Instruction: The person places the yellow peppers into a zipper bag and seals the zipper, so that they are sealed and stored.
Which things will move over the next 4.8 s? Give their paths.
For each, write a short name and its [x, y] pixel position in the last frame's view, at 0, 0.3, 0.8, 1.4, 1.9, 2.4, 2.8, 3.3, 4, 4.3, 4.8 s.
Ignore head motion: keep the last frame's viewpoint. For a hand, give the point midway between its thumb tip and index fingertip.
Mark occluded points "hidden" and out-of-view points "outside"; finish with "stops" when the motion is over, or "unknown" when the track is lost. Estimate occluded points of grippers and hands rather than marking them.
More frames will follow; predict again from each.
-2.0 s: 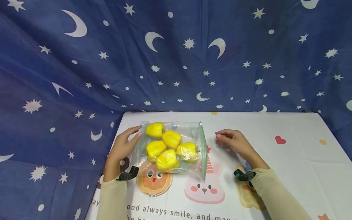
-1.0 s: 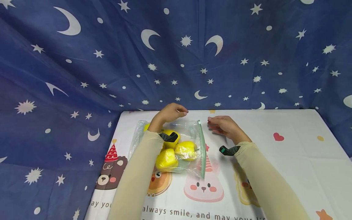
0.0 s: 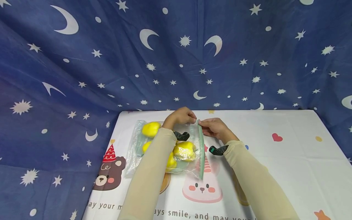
left hand: [195, 121] [195, 120] [198, 119] [199, 119] [199, 118] [198, 117] [198, 116] [197, 114] [196, 112] stops
right hand: [197, 123] [198, 122] [198, 122] [198, 123] [198, 125] [197, 127] [198, 129] [198, 134] [199, 143] [199, 145] [201, 141]

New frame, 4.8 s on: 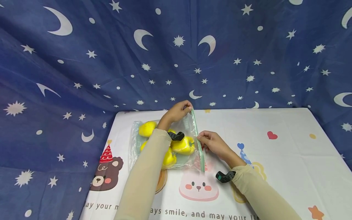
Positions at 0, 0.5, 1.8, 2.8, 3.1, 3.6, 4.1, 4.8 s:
clear zipper bag of yellow peppers: [167, 143] [167, 144] [166, 142] [166, 141] [166, 141] [167, 141] [175, 142] [194, 144]
left hand: [192, 109] [192, 112] [190, 110] [189, 109] [190, 109] [191, 108] [186, 115] [175, 122]
right hand: [197, 139] [197, 139] [200, 157] [203, 165] [200, 150] [196, 140] [204, 141] [226, 142]

